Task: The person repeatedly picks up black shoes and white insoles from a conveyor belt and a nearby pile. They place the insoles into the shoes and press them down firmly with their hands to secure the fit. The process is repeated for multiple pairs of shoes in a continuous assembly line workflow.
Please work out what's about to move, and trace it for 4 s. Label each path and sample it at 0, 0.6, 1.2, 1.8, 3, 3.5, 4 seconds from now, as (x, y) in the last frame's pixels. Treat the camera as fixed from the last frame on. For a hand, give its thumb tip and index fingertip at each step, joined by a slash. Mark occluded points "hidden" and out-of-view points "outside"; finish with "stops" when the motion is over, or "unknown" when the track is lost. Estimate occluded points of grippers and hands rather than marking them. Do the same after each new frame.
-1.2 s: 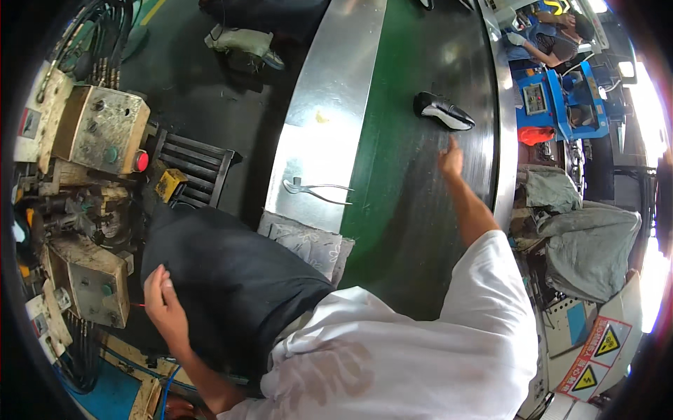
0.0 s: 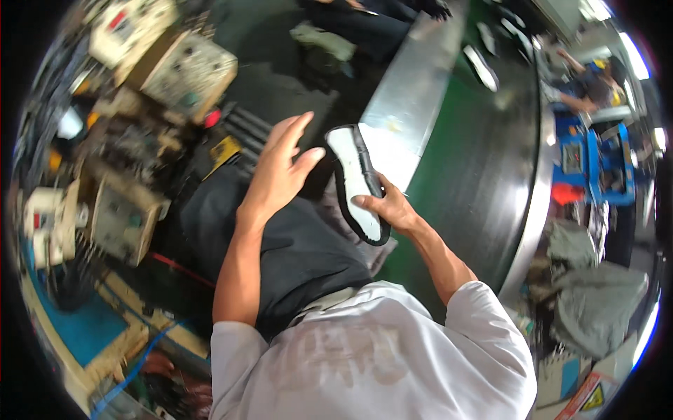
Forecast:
black shoe with white insole: (357, 184) (230, 237) (218, 224) (102, 117) (74, 127) (65, 120) hidden
black shoe with white insole: (67, 124) (67, 124) (67, 124) (60, 158) (157, 298) (156, 248) (128, 263)
left hand: (314, 151)/(311, 115) (201, 219)/(199, 213) (198, 217)/(198, 213) (90, 147)/(102, 137) (165, 297)/(185, 274) (169, 257)/(184, 242) (142, 267)/(167, 242)
right hand: (356, 200)/(369, 174) (261, 248)/(244, 207) (283, 249)/(247, 251) (159, 160)/(121, 141) (104, 156)/(86, 144) (73, 135)/(63, 126) (101, 194)/(92, 166)

